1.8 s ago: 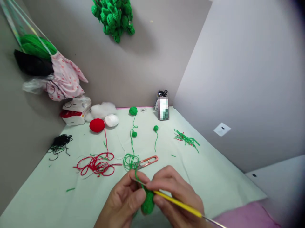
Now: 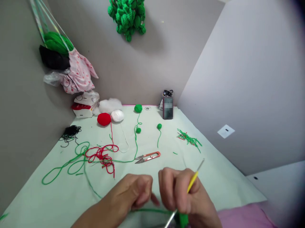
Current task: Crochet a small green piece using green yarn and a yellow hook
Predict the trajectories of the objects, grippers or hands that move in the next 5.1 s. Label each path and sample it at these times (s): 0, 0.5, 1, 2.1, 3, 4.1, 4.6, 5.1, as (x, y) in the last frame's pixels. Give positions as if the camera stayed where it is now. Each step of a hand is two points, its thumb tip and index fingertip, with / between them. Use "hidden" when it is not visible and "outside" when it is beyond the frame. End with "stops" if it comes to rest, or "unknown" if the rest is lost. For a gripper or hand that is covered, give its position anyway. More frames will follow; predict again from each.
yellow crochet hook: (191, 185) (170, 163) (169, 171) (171, 171) (160, 194) (165, 196) (153, 204) (163, 159)
small green crochet piece: (183, 219) (154, 175) (145, 174) (138, 172) (139, 177) (140, 177) (137, 172) (140, 174)
loose green yarn strand: (79, 163) (80, 164) (81, 165) (82, 166) (85, 168) (85, 168) (86, 168) (88, 169)
left hand: (143, 180)/(133, 214) (147, 182)/(147, 164) (147, 172)/(141, 150) (139, 170)/(137, 156) (141, 166)/(142, 155) (139, 166)/(139, 153) (140, 167)/(140, 153) (140, 169)/(142, 157)
right hand: (181, 212)/(180, 210) (161, 162)/(157, 164) (152, 168)/(148, 167) (157, 169)/(147, 171) (148, 175)/(138, 171) (149, 175)/(139, 173) (145, 179)/(134, 175) (152, 160)/(147, 164)

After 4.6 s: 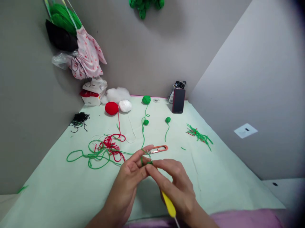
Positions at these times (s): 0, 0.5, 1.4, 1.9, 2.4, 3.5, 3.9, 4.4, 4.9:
yellow crochet hook: (168, 203) (180, 156) (189, 182) (173, 202) (179, 156) (166, 208) (185, 169) (185, 164) (181, 155)
small green crochet piece: (149, 166) (152, 168) (146, 167) (150, 173) (153, 170) (151, 169) (153, 168) (150, 169) (150, 168)
loose green yarn strand: (96, 156) (98, 157) (99, 158) (99, 159) (102, 160) (103, 160) (106, 162) stops
left hand: (154, 161)/(151, 145) (152, 163)/(154, 150) (148, 160)/(150, 149) (153, 162)/(153, 148) (153, 164)/(152, 150) (155, 167)/(150, 146) (156, 165)/(153, 148) (157, 164)/(154, 151) (151, 166)/(153, 153)
right hand: (157, 174)/(147, 169) (168, 155)/(160, 158) (166, 171)/(155, 167) (159, 176)/(148, 171) (169, 156)/(161, 159) (156, 178)/(145, 179) (166, 164)/(158, 165) (169, 162)/(162, 164) (172, 154)/(164, 160)

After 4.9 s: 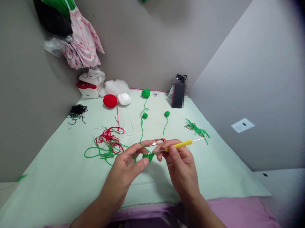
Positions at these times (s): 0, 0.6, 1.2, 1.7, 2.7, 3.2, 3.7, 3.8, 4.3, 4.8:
yellow crochet hook: (179, 145) (179, 196) (188, 159) (184, 157) (184, 153) (182, 166) (181, 170) (180, 170) (185, 182) (187, 149)
small green crochet piece: (148, 157) (145, 156) (147, 157) (149, 161) (148, 158) (154, 160) (156, 160) (155, 160) (156, 161) (150, 158)
loose green yarn strand: (104, 152) (104, 152) (104, 152) (104, 152) (106, 155) (108, 156) stops
left hand: (150, 155)/(151, 143) (149, 156)/(149, 154) (148, 153)/(148, 139) (153, 156)/(153, 141) (150, 150)/(146, 134) (156, 153)/(151, 136) (156, 153)/(148, 134) (157, 155)/(146, 132) (158, 153)/(149, 135) (154, 151)/(150, 135)
right hand: (171, 144)/(163, 149) (156, 171)/(147, 163) (169, 155)/(160, 155) (167, 154)/(159, 155) (168, 151)/(161, 151) (160, 155)/(154, 153) (161, 156)/(156, 153) (161, 156)/(155, 153) (163, 161)/(157, 155) (175, 148)/(167, 151)

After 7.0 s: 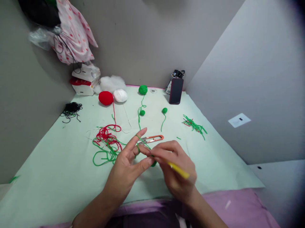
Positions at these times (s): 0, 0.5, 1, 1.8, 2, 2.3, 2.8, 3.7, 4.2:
yellow crochet hook: (177, 169) (180, 149) (181, 141) (185, 150) (183, 157) (191, 154) (180, 143) (177, 143) (177, 143)
small green crochet piece: (153, 162) (153, 159) (146, 157) (146, 156) (146, 153) (143, 152) (148, 153) stops
left hand: (157, 154)/(147, 129) (155, 154)/(150, 132) (151, 156)/(147, 133) (150, 150)/(150, 135) (153, 151)/(149, 135) (148, 149)/(152, 139) (151, 153)/(150, 139) (152, 154)/(148, 134) (150, 151)/(148, 135)
right hand: (158, 157)/(149, 152) (164, 148)/(159, 148) (172, 142)/(165, 150) (169, 150)/(161, 151) (160, 154)/(152, 152) (170, 150)/(163, 149) (169, 142)/(163, 144) (166, 142)/(160, 146) (168, 142)/(160, 146)

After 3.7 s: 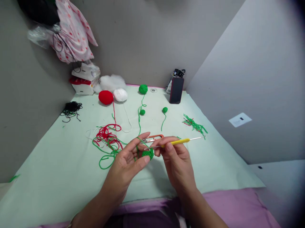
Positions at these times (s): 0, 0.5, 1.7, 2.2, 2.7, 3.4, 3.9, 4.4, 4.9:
yellow crochet hook: (178, 142) (178, 142) (185, 146) (184, 147) (185, 147) (181, 144) (186, 148) (165, 187) (181, 150)
left hand: (152, 153)/(149, 133) (150, 151)/(148, 135) (148, 150)/(148, 140) (148, 150)/(148, 139) (150, 152)/(140, 128) (153, 153)/(138, 128) (150, 152)/(138, 128) (152, 153)/(144, 133) (150, 152)/(141, 129)
right hand: (167, 141)/(160, 145) (168, 141)/(160, 145) (172, 145)/(164, 148) (170, 146)/(161, 150) (170, 148)/(162, 151) (172, 143)/(164, 146) (170, 147)/(161, 150) (152, 162)/(144, 158) (163, 148)/(156, 148)

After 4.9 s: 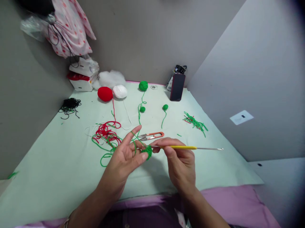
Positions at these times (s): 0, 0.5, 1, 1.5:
yellow crochet hook: (182, 148) (164, 180) (181, 144) (186, 152)
left hand: (150, 150)/(141, 125) (154, 149)/(145, 130) (149, 146)/(147, 132) (147, 149)/(144, 131)
right hand: (164, 145)/(156, 145) (148, 159)/(143, 155) (164, 142)/(159, 144) (168, 150)/(158, 149)

